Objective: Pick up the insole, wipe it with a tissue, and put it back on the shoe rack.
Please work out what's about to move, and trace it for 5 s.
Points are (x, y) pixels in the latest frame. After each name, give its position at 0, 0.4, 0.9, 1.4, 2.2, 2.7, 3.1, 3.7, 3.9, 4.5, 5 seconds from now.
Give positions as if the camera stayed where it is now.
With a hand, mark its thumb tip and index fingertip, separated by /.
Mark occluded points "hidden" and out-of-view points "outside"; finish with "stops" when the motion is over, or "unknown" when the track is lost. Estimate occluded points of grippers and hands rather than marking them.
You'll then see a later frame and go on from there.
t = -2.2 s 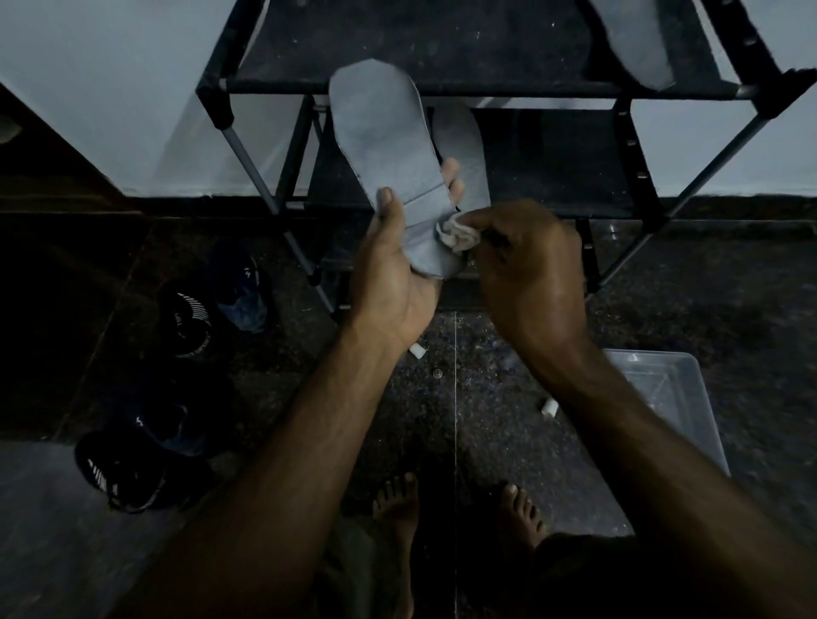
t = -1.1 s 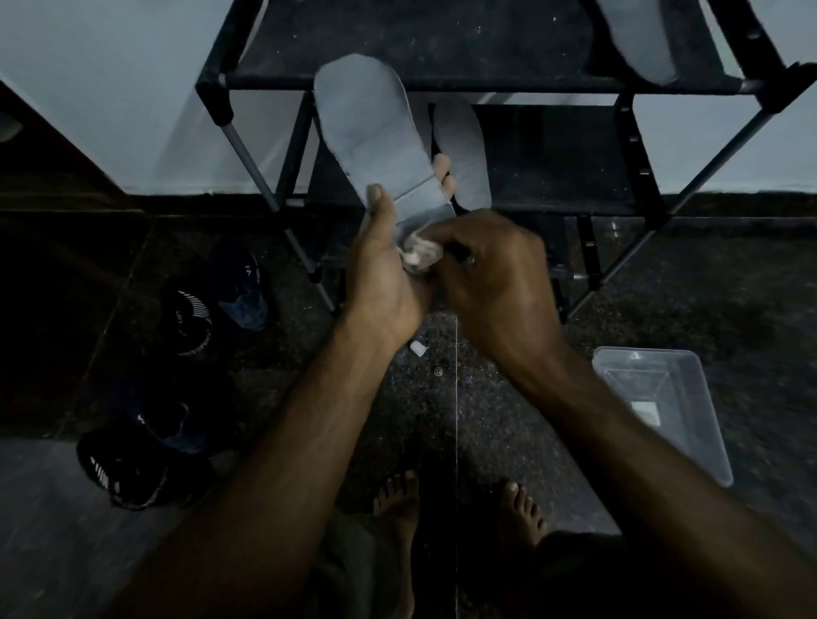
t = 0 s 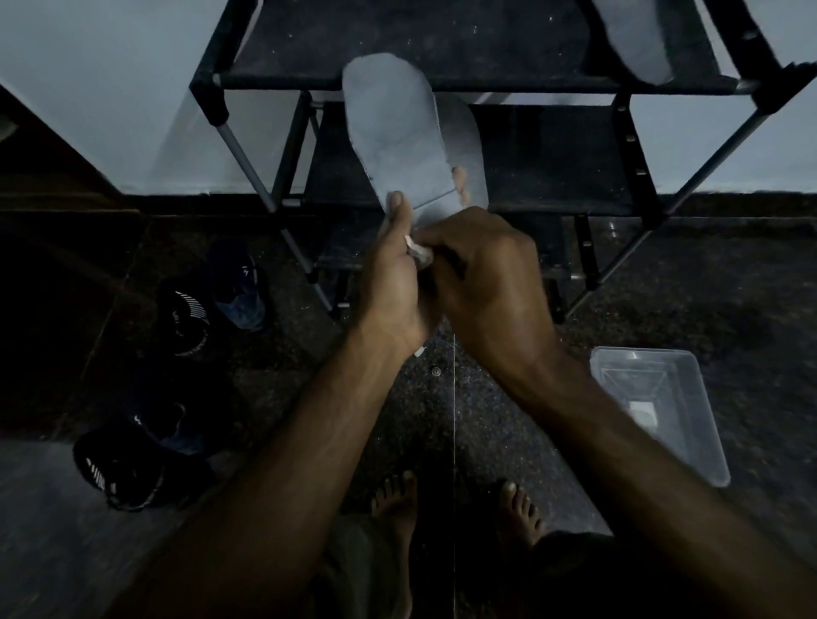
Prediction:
grey insole with creased heel: (405, 163) (408, 168) (412, 186) (408, 175) (424, 186) (446, 177) (431, 236) (496, 291) (483, 289) (471, 274) (441, 240)
crumpled white tissue: (419, 251) (480, 214) (450, 242) (440, 231) (438, 237) (468, 228) (451, 250) (509, 195) (464, 227) (564, 178) (513, 223)
left hand: (392, 196)/(442, 188) (407, 203)/(448, 194) (393, 197)/(453, 195) (386, 200)/(454, 193) (401, 201)/(470, 211) (427, 203)/(469, 215) (414, 229)/(416, 193) (484, 274)/(500, 227) (478, 270)/(489, 230) (462, 254)/(477, 214) (423, 220)/(426, 180)
right hand: (429, 233)/(420, 226) (479, 215)/(478, 202) (449, 245)/(448, 235) (444, 225)/(439, 216) (441, 231)/(438, 221) (464, 232)/(466, 219) (444, 255)/(448, 250) (524, 192)/(512, 183) (480, 219)/(463, 211) (557, 187)/(560, 176) (506, 236)/(509, 231)

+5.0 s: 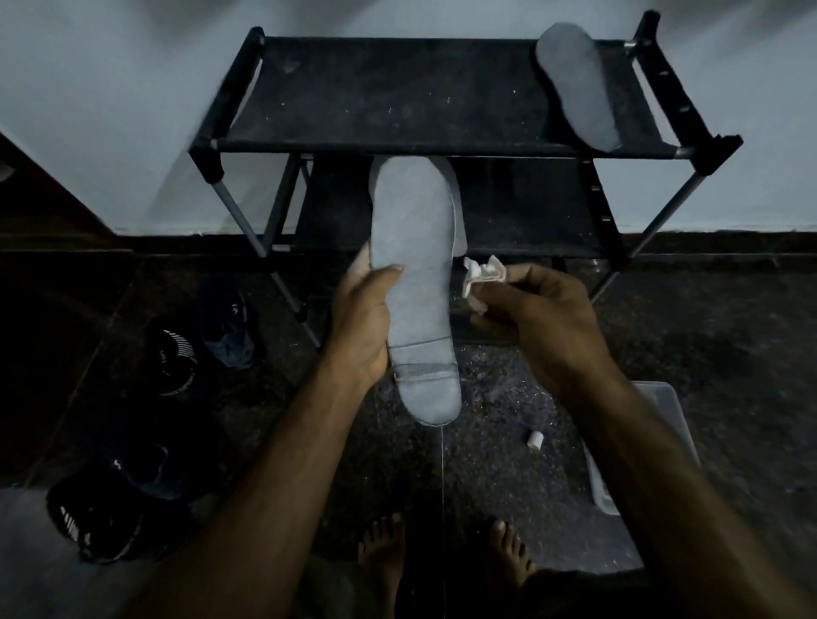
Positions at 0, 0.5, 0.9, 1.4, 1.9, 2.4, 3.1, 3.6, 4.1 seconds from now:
grey insole with creased heel: (419, 288) (431, 289) (463, 275) (501, 95) (511, 77) (510, 88) stops
crumpled white tissue: (483, 274) (465, 290) (504, 274) (554, 72) (553, 62) (545, 81) (539, 91) (553, 80) (570, 51)
left hand: (402, 271)/(404, 235) (409, 266)/(410, 240) (425, 271)/(441, 267) (466, 79)/(474, 90) (484, 59)/(483, 72) (489, 79)/(488, 87) (485, 89)/(486, 92) (484, 88)/(481, 95) (467, 74)/(465, 91)
right hand: (477, 286)/(480, 281) (454, 294)/(468, 290) (494, 273)/(507, 277) (540, 85)/(553, 87) (536, 86)/(556, 70) (534, 101)/(550, 89) (533, 100)/(544, 95) (539, 95)/(557, 91) (551, 73)/(568, 64)

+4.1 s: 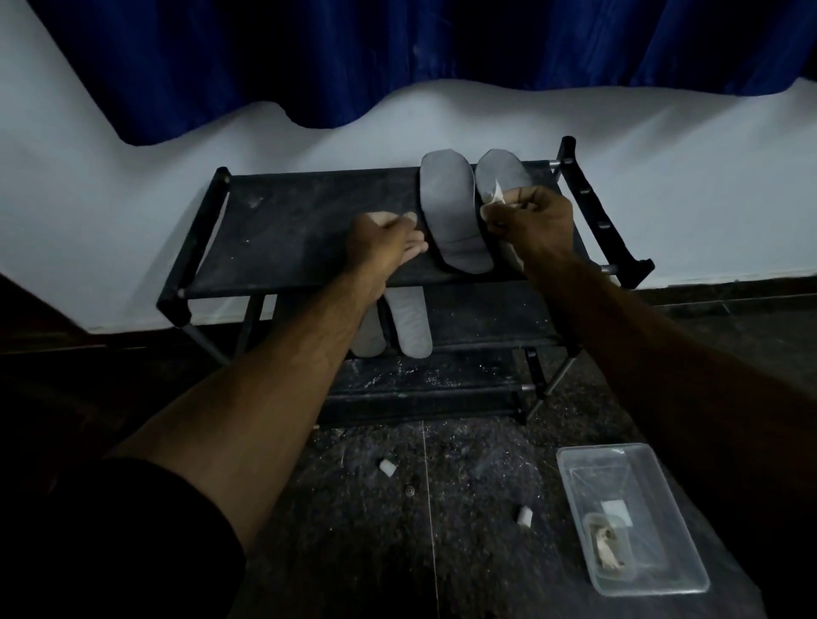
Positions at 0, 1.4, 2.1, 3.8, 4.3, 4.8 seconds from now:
crumpled white tissue: (497, 198) (447, 342) (440, 367) (424, 389) (410, 399) (431, 393)
light grey patterned insole: (408, 315) (405, 310) (413, 359) (402, 438) (409, 448) (417, 458)
left hand: (410, 217)/(412, 225) (410, 348)/(417, 361) (411, 404)/(421, 415) (364, 390)/(413, 390) unknown
right hand: (484, 213)/(496, 209) (441, 349)/(447, 350) (436, 374)/(442, 369) (424, 390)/(426, 373) (430, 407)/(413, 397) (439, 395)/(435, 377)

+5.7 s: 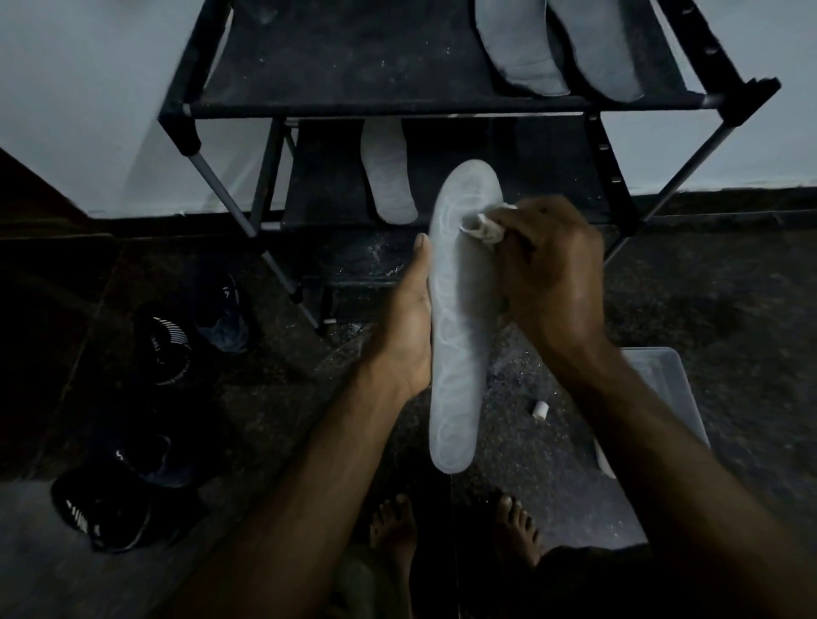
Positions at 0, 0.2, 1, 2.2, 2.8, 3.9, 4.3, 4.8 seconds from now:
crumpled white tissue: (485, 226) (432, 253) (445, 248) (479, 232) (519, 208) (459, 241) (464, 237) (487, 219)
light grey patterned insole: (462, 315) (446, 315) (454, 321) (469, 331) (477, 329) (461, 327) (461, 325) (461, 319)
left hand: (428, 243)/(488, 250) (416, 242)/(470, 245) (433, 246)/(484, 251) (459, 249)/(505, 268) (463, 256)/(517, 281) (446, 251)/(491, 262) (443, 247)/(488, 263) (434, 239)/(483, 253)
right hand: (491, 224)/(490, 210) (443, 258)/(431, 246) (442, 250)/(436, 235) (481, 224)/(473, 214) (519, 211)/(518, 191) (459, 245)/(456, 226) (466, 240)/(465, 223) (497, 211)/(490, 204)

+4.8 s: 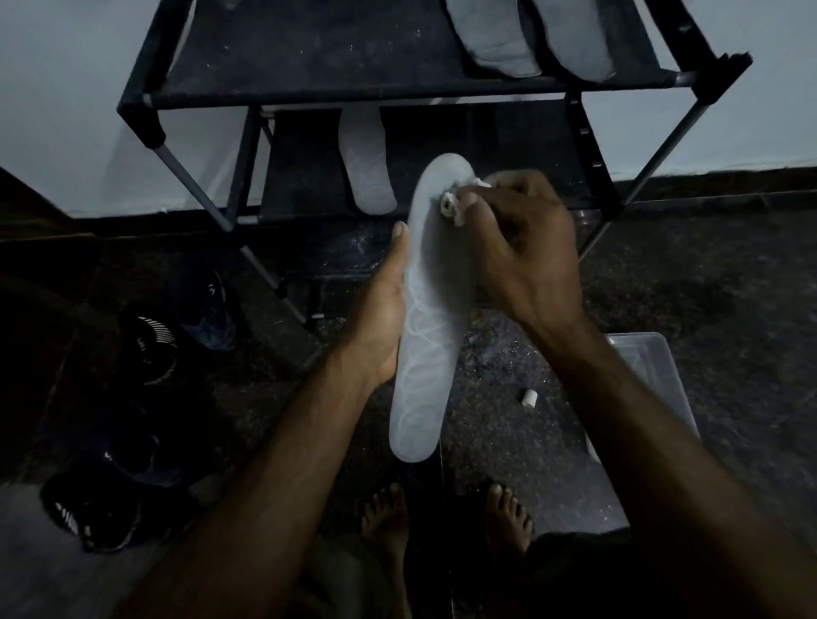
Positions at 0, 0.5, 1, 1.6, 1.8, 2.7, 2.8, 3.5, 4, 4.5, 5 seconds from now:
crumpled white tissue: (456, 204) (427, 233) (425, 232) (418, 237) (420, 248) (433, 216) (403, 232) (452, 206) (414, 217) (413, 219) (416, 236)
light grey patterned insole: (435, 308) (423, 291) (409, 280) (413, 291) (421, 298) (433, 307) (421, 308) (439, 316) (432, 316) stops
left hand: (404, 227)/(457, 240) (397, 208)/(436, 234) (416, 232)/(420, 227) (418, 231)/(432, 239) (415, 225)/(436, 237) (399, 234)/(434, 242) (393, 232)/(428, 239) (414, 234)/(468, 245) (416, 236)/(454, 249) (414, 236)/(458, 238) (401, 232)/(447, 241)
right hand: (465, 196)/(459, 189) (435, 226)/(443, 210) (454, 214)/(447, 206) (426, 238)/(414, 224) (422, 248)/(416, 238) (437, 227)/(428, 226) (407, 246)/(397, 247) (459, 213)/(452, 207) (429, 233)/(421, 214) (421, 238)/(416, 220) (424, 247)/(418, 233)

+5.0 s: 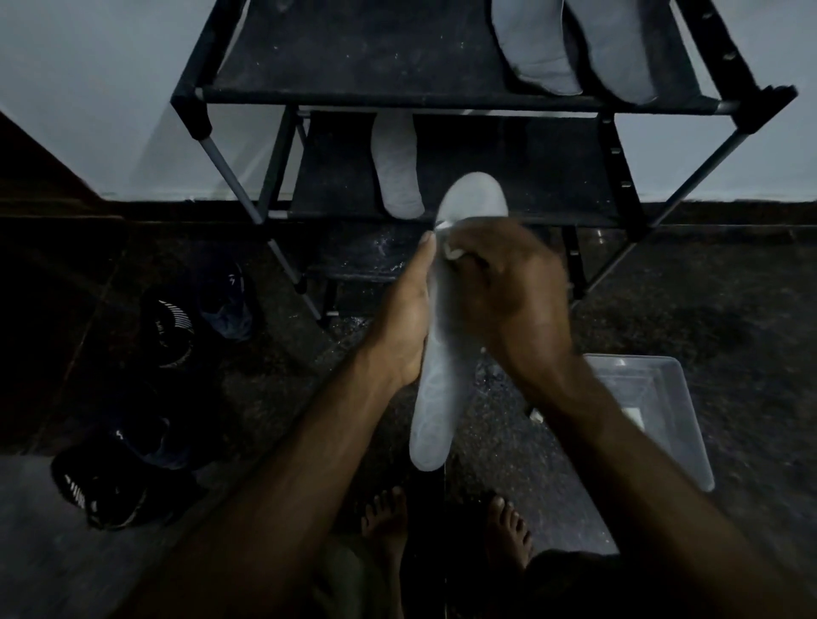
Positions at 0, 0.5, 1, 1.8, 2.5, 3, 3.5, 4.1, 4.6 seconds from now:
crumpled white tissue: (449, 243) (431, 251) (443, 244) (445, 241) (499, 219) (453, 245) (419, 260) (468, 241) (480, 235)
light grey patterned insole: (452, 320) (442, 314) (446, 310) (450, 311) (464, 319) (445, 310) (426, 306) (444, 301) (452, 302)
left hand: (434, 238)/(478, 250) (418, 238)/(451, 240) (421, 222)/(449, 243) (426, 228)/(449, 249) (445, 236)/(490, 260) (417, 222)/(454, 249) (409, 222)/(452, 248) (411, 223)/(439, 251) (422, 222)/(454, 254)
right hand: (456, 254)/(451, 240) (437, 264)/(432, 254) (449, 254)/(443, 247) (459, 260)/(450, 244) (510, 235)/(498, 218) (456, 257)/(451, 246) (440, 289)/(425, 267) (470, 240)/(462, 242) (484, 234)/(476, 234)

